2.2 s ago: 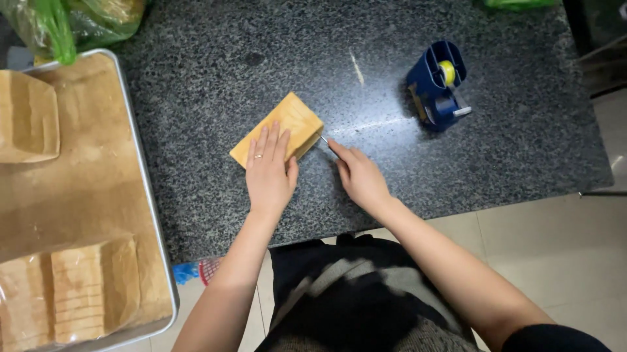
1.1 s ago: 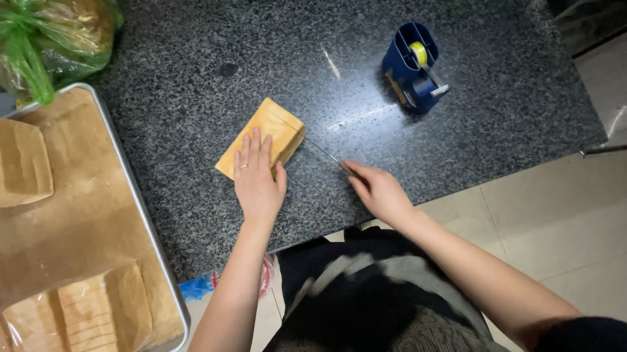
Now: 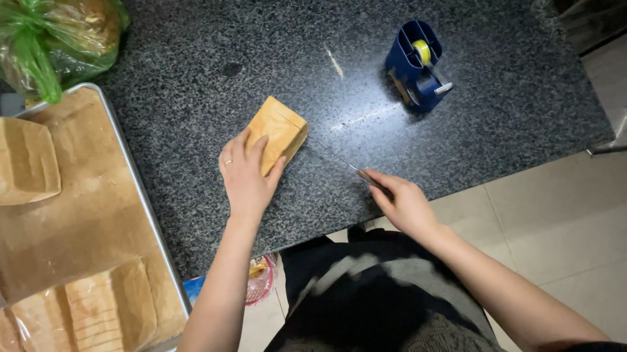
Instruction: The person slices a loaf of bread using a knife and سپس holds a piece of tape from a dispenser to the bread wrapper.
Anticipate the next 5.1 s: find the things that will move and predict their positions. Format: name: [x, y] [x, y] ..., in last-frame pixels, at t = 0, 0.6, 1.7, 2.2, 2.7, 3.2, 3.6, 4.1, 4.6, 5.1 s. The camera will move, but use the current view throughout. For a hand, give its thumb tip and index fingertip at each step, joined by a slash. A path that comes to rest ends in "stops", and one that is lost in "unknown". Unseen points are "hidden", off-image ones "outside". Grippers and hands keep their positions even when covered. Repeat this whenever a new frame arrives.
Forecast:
long bread knife with wooden handle: [340, 158] [317, 145] [327, 153] [315, 143] [327, 153] [315, 143] [315, 144] [328, 150] [312, 139] [335, 157]
right hand: [372, 192]/[365, 172] [339, 168]/[333, 151] [357, 186]/[351, 168] [340, 168]/[332, 151] [357, 185]/[350, 167] [340, 168]/[332, 151] [338, 168]/[330, 151] [358, 181]/[351, 163] [333, 163]/[325, 145] [364, 188]/[358, 170]

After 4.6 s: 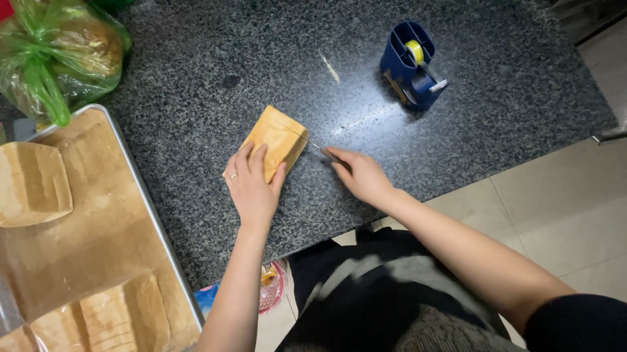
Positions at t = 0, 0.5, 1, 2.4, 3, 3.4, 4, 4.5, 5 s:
long bread knife with wooden handle: [312, 144] [336, 160] [313, 144] [327, 154] [320, 149] [313, 144] [336, 160] [311, 143] [334, 161]
right hand: [335, 166]/[326, 149] [367, 190]/[360, 172] [332, 165]/[323, 149] [358, 184]/[349, 165] [348, 175]/[338, 159] [332, 165]/[324, 148] [367, 190]/[359, 173] [329, 162]/[320, 146] [365, 192]/[356, 173]

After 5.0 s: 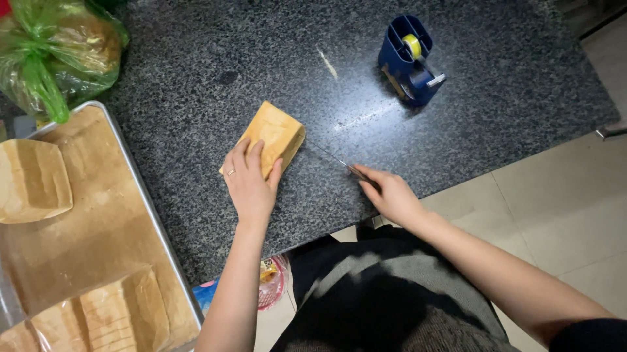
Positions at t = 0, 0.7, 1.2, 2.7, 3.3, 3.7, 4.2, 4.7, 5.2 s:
long bread knife with wooden handle: [331, 155] [310, 139] [321, 149] [332, 157] [310, 141] [333, 157] [313, 141] [318, 145] [330, 155]
right hand: [363, 187]/[354, 167] [324, 157]/[317, 141] [352, 179]/[344, 161] [363, 188]/[355, 169] [328, 161]/[319, 143] [367, 189]/[358, 170] [338, 164]/[328, 148] [345, 170]/[335, 153] [363, 185]/[354, 167]

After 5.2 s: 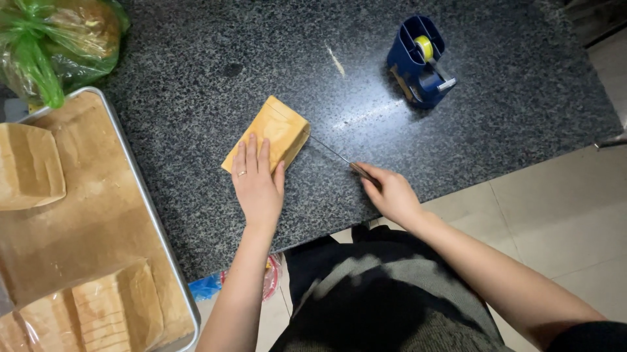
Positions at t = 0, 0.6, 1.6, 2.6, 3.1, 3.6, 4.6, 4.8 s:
long bread knife with wooden handle: [332, 152] [315, 137] [320, 139] [320, 135] [336, 130] [337, 142] [358, 154] [352, 155]
right hand: [365, 183]/[355, 165] [335, 160]/[327, 143] [339, 163]/[329, 147] [350, 170]/[346, 153] [364, 158]/[358, 145] [374, 174]/[366, 160] [396, 193]/[388, 172] [387, 189]/[378, 171]

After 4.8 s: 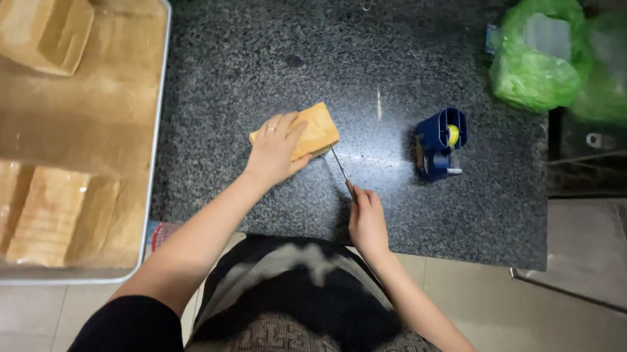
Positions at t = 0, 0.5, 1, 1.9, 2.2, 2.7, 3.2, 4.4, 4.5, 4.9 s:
long bread knife with wooden handle: [339, 164] [331, 149] [333, 149] [333, 148] [330, 141] [339, 164] [331, 141] [337, 155] [341, 162] [332, 143]
right hand: [352, 205]/[352, 188] [347, 194]/[341, 167] [348, 194]/[342, 167] [350, 192]/[342, 169] [342, 178]/[335, 155] [356, 210]/[350, 186] [343, 179]/[337, 156] [353, 200]/[345, 177] [358, 210]/[350, 185] [347, 184]/[338, 161]

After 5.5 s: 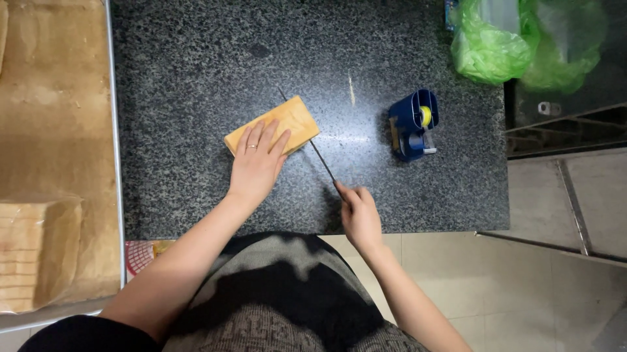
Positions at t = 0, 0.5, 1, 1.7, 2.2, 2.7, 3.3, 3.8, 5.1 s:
long bread knife with wooden handle: [323, 161] [315, 145] [316, 148] [314, 143] [314, 144] [326, 162] [312, 143] [324, 163] [317, 151]
right hand: [345, 205]/[336, 183] [335, 185]/[325, 166] [337, 192]/[328, 169] [334, 183]/[325, 162] [336, 188]/[325, 165] [350, 207]/[340, 185] [330, 179]/[321, 156] [347, 206]/[337, 183] [338, 193]/[330, 174]

